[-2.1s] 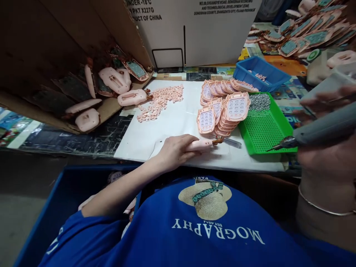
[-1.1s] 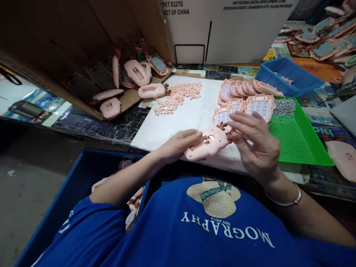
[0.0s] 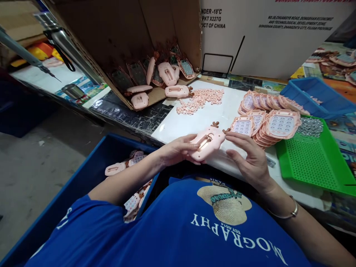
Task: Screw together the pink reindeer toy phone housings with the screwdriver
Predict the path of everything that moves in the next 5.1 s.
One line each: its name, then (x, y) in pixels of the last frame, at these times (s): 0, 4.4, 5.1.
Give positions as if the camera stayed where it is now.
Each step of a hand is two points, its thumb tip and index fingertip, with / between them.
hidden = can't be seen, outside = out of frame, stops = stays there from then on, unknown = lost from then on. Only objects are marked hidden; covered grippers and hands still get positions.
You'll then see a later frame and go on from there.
pink reindeer phone back housing with antlers: (177, 91) (194, 79) (225, 140)
pink keypad front housing: (242, 127) (248, 125) (234, 134)
left hand: (204, 147)/(210, 139) (196, 73)/(197, 59) (225, 124)/(232, 121)
right hand: (226, 150)/(223, 139) (240, 131)/(236, 136) (241, 138)/(225, 136)

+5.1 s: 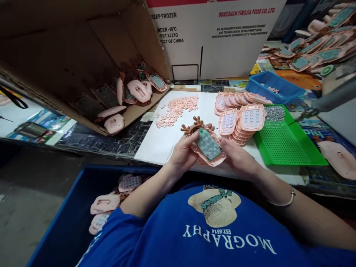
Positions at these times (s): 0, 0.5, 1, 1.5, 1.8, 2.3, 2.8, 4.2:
pink reindeer phone back housing with antlers: (207, 145) (225, 144) (218, 145) (211, 150) (209, 148) (208, 148) (206, 147) (213, 176)
pink keypad front housing: (213, 138) (202, 151) (207, 149) hidden hidden hidden hidden hidden
left hand: (202, 132)/(208, 126) (202, 149)/(203, 130) (207, 168)/(213, 162) (192, 157)/(195, 155) (192, 157)/(195, 155) (193, 158)/(197, 157) (196, 148)/(195, 143) (214, 173)/(209, 171)
right hand: (219, 141)/(207, 141) (237, 132)/(217, 132) (211, 151)/(213, 132) (206, 156)/(206, 139) (205, 154)/(207, 138) (204, 156)/(207, 139) (203, 158)/(205, 137) (216, 170)/(216, 169)

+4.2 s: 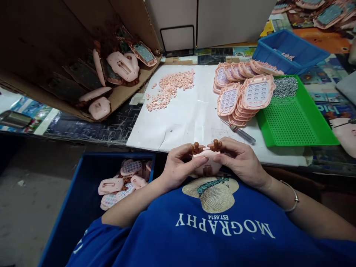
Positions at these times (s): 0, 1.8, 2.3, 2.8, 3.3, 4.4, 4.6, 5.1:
grey electric screwdriver: (343, 101) (343, 101) hidden outside outside hidden outside hidden
pink reindeer phone back housing with antlers: (207, 161) (210, 152) (210, 161) (243, 144) (240, 143) (239, 145) (239, 146) (241, 150)
left hand: (208, 159)/(204, 156) (196, 142)/(196, 135) (213, 161)/(218, 156) (257, 133)/(251, 132) (254, 130)/(247, 128) (253, 131)/(245, 127) (251, 131)/(243, 129) (253, 141)/(246, 134)
right hand: (211, 155)/(211, 154) (222, 149)/(219, 141) outside (343, 30)/outside (340, 31)/(325, 47) (321, 84)/(321, 75) (287, 103)/(292, 102) outside

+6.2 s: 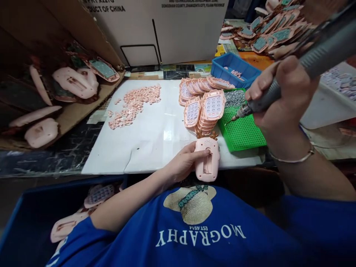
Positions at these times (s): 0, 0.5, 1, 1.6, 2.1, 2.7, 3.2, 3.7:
grey electric screwdriver: (309, 63) (266, 76) (289, 64) (295, 43) (297, 44) (283, 94) (301, 79) (323, 63)
pink reindeer phone back housing with antlers: (206, 159) (206, 160) (206, 161) (202, 151) (191, 139) (190, 140) (190, 139) (190, 137)
left hand: (214, 152)/(212, 145) (213, 151)/(213, 149) (214, 152)/(213, 150) (206, 150)/(208, 143) (192, 137)/(192, 129) (198, 144)/(194, 133) (199, 143)/(194, 132) (198, 140)/(192, 131)
right hand: (277, 57)/(275, 83) (210, 115)/(214, 107) (222, 118)/(219, 110) (252, 67)/(261, 67) (256, 66)/(263, 70) (231, 124)/(234, 106) unknown

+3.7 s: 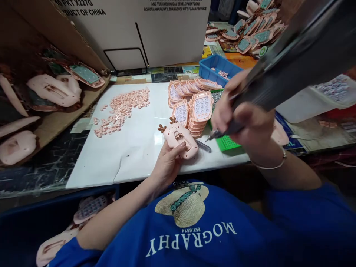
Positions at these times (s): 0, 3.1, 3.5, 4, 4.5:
grey electric screwdriver: (289, 67) (270, 106) stops
pink reindeer phone back housing with antlers: (181, 140) (151, 146) (157, 152) (159, 154) (155, 157)
left hand: (189, 142)/(183, 133) (156, 157)/(157, 139) (138, 152)/(141, 144) (149, 159)/(143, 155) (129, 154)/(127, 151)
right hand: (231, 103)/(227, 90) (194, 166)/(192, 141) (174, 154)/(170, 148) (162, 152)/(160, 147) (163, 163)/(160, 154)

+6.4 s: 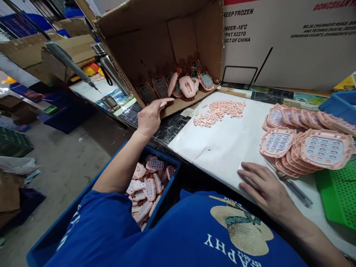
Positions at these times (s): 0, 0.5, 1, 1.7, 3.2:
pink reindeer phone back housing with antlers: (159, 109) (193, 122) (262, 155) (355, 146) (321, 134)
left hand: (161, 108)/(166, 103) (183, 123)/(183, 122) (265, 176)/(266, 176) (280, 168)/(270, 162) (272, 148)/(269, 142)
right hand: (243, 181)/(237, 174) (245, 176)/(243, 159) (282, 164)/(268, 139) outside/(347, 115) (295, 132)/(326, 125)

